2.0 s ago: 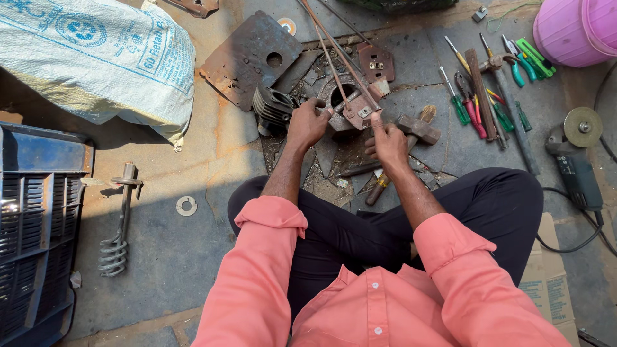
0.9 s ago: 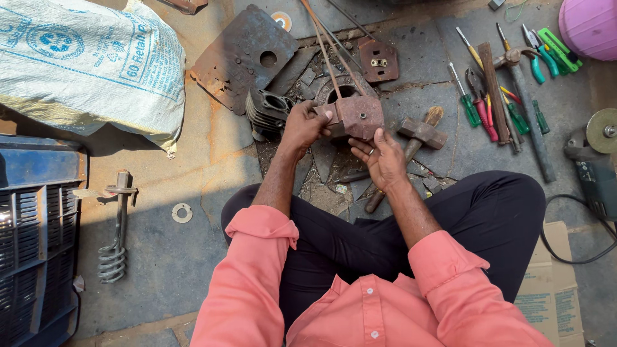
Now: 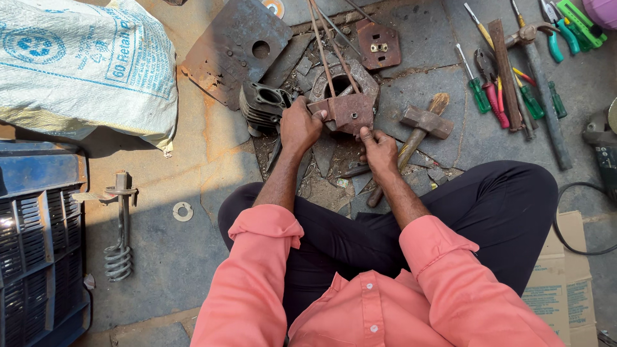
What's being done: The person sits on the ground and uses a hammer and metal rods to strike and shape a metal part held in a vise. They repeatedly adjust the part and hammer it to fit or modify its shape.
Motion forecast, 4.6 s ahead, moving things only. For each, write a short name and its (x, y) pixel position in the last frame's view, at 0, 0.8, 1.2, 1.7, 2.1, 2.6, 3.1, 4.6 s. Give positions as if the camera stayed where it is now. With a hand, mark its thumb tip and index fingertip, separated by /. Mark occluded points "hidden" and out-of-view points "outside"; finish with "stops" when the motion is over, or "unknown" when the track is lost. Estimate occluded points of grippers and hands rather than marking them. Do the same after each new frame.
left hand: (324, 112)/(308, 103) (338, 111)/(312, 112) (335, 112)/(305, 109) (333, 108)/(302, 105) (327, 101)/(302, 101) (326, 103)/(299, 103) (326, 101)/(305, 101) (326, 109)/(307, 106)
right hand: (362, 128)/(360, 138) (360, 126)/(361, 142) (356, 128)/(366, 147) (365, 128)/(361, 138) (365, 126)/(367, 137) (365, 123)/(370, 131) (366, 122)/(366, 135) (365, 132)/(366, 148)

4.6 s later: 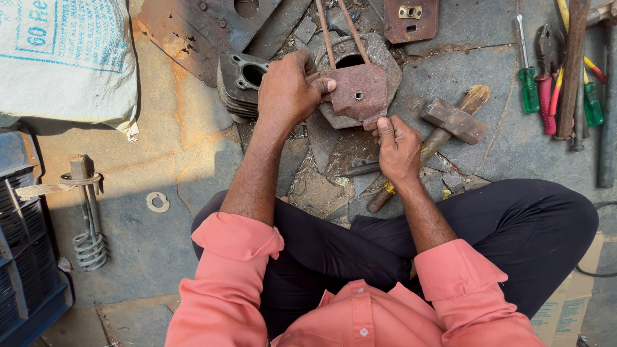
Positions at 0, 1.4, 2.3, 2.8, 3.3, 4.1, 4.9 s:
rusty metal plate with long heating rods: (357, 90) (357, 92) (360, 88) (360, 89) (358, 84) (357, 77) (358, 75)
dark steel chisel: (363, 169) (363, 169) (363, 169) (363, 169) (363, 169) (354, 170) (390, 97)
left hand: (335, 86)/(310, 77) (333, 89)/(308, 76) (338, 84)/(309, 73) (338, 85)/(311, 74) (334, 79)/(315, 67) (335, 81)/(313, 57) (340, 76)/(317, 54)
right hand: (381, 117)/(380, 135) (380, 120)/(384, 135) (336, 145)/(343, 117) (345, 143)/(352, 132) (414, 136)/(425, 127) (367, 176)/(379, 163) (409, 87)/(424, 72)

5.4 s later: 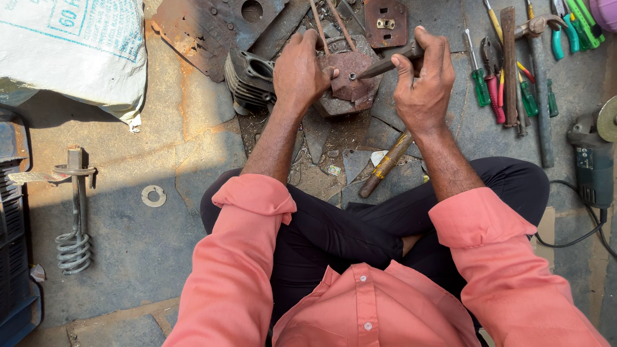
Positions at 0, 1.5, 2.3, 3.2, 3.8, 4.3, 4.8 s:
rusty metal plate with long heating rods: (350, 71) (342, 80) (359, 66) (358, 64) (355, 64) (376, 79) (376, 79)
dark steel chisel: (388, 64) (382, 66) (415, 49) (405, 54) (398, 48) (398, 49) (396, 37)
small sledgehammer with wooden handle: (402, 145) (402, 145) (402, 145) (402, 145) (402, 145) (402, 145) (420, 135)
left hand: (337, 73)/(317, 47) (324, 100)/(338, 63) (350, 93)/(345, 53) (352, 94)/(344, 51) (351, 94)/(346, 48) (396, 57)/(397, 11) (392, 49)/(388, 28)
right hand: (395, 56)/(416, 34) (379, 51)/(403, 38) (395, 52)/(427, 36) (386, 56)/(418, 38) (373, 47)/(405, 27) (384, 51)/(393, 35) (401, 136)/(430, 133)

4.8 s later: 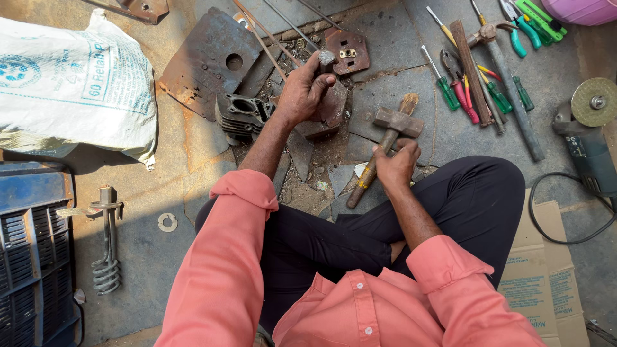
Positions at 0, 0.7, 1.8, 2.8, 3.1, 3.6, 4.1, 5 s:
dark steel chisel: (323, 66) (322, 72) (328, 69) (306, 70) (303, 72) (305, 72) (292, 69) (300, 74)
small sledgehammer with wooden handle: (387, 144) (394, 130) (404, 118) (357, 148) (358, 148) stops
left hand: (334, 75)/(330, 60) (327, 83)/(325, 69) (322, 74)/(329, 69) (318, 78)/(304, 60) (315, 78)/(302, 62) (318, 83)/(296, 57) (307, 74)/(287, 58) (313, 83)/(301, 65)
right hand: (374, 148)/(401, 141) (384, 134)/(385, 129) (395, 137)/(412, 111) (350, 162)/(362, 143) (351, 162)/(362, 143) (352, 162)/(362, 144) (354, 163)/(364, 146) (355, 167)/(365, 151)

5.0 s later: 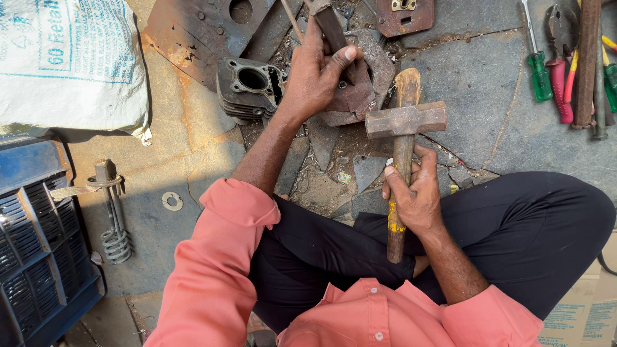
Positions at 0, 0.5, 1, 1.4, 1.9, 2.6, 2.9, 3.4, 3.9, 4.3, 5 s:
rusty metal plate with long heating rods: (350, 88) (350, 88) (350, 88) (350, 88) (350, 88) (350, 88) (336, 92) (334, 86) stops
dark steel chisel: (334, 33) (333, 31) (349, 44) (358, 56) (362, 59) (337, 25) (316, 25) (281, 68) (291, 65) stops
small sledgehammer with wooden handle: (403, 152) (405, 153) (409, 152) outside (496, 97) (382, 170) (383, 162) (380, 166) stops
left hand: (351, 50)/(336, 18) (351, 50)/(336, 16) (364, 67)/(357, 28) (366, 77)/(362, 55) (368, 85)/(359, 69) (356, 46)/(347, 18) (338, 51)/(321, 27) (305, 77)/(298, 65) (318, 77)/(304, 66) stops
right hand: (390, 170)/(405, 148) (390, 171)/(407, 149) (394, 167)/(414, 139) (509, 134)/outside (452, 127)/(532, 76) (373, 185)/(391, 158) (372, 178)/(390, 151) (371, 185)/(389, 158) stops

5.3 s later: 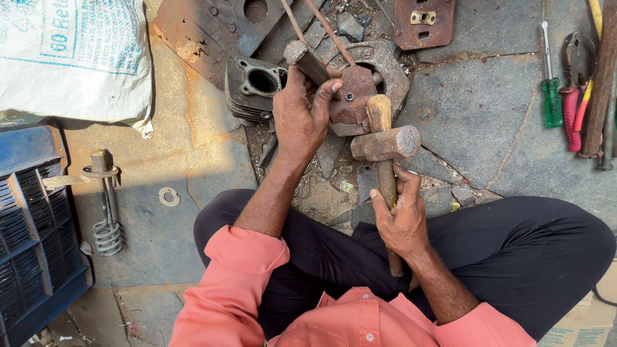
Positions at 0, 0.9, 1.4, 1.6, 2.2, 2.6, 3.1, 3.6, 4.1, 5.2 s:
rusty metal plate with long heating rods: (354, 91) (348, 131) (348, 131) (348, 131) (348, 131) (346, 113) (350, 105) (349, 101) (351, 107) (351, 107)
dark steel chisel: (311, 66) (349, 83) (345, 81) (349, 83) (329, 61) (325, 58) (325, 60) (325, 56) (338, 63) (348, 75)
small sledgehammer with wooden handle: (386, 173) (476, 159) (441, 141) (511, 179) (398, 149) (397, 132) (396, 132) (396, 133) (411, 122) (373, 94)
left hand: (339, 81)/(327, 70) (356, 100)/(344, 85) (350, 101)/(342, 82) (357, 102)/(339, 90) (348, 79)/(333, 65) (349, 76)/(335, 57) (351, 77)/(333, 57) (351, 73)/(331, 53) (358, 83)/(336, 67) (366, 96)/(340, 81)
right hand: (376, 194)/(395, 169) (442, 195)/(514, 173) (427, 178)/(473, 135) (449, 204)/(550, 195) (385, 167)/(411, 141) (388, 151)/(410, 124) (386, 150)/(407, 122) (386, 151)/(406, 126) (395, 142)/(425, 102) (361, 106)/(364, 57)

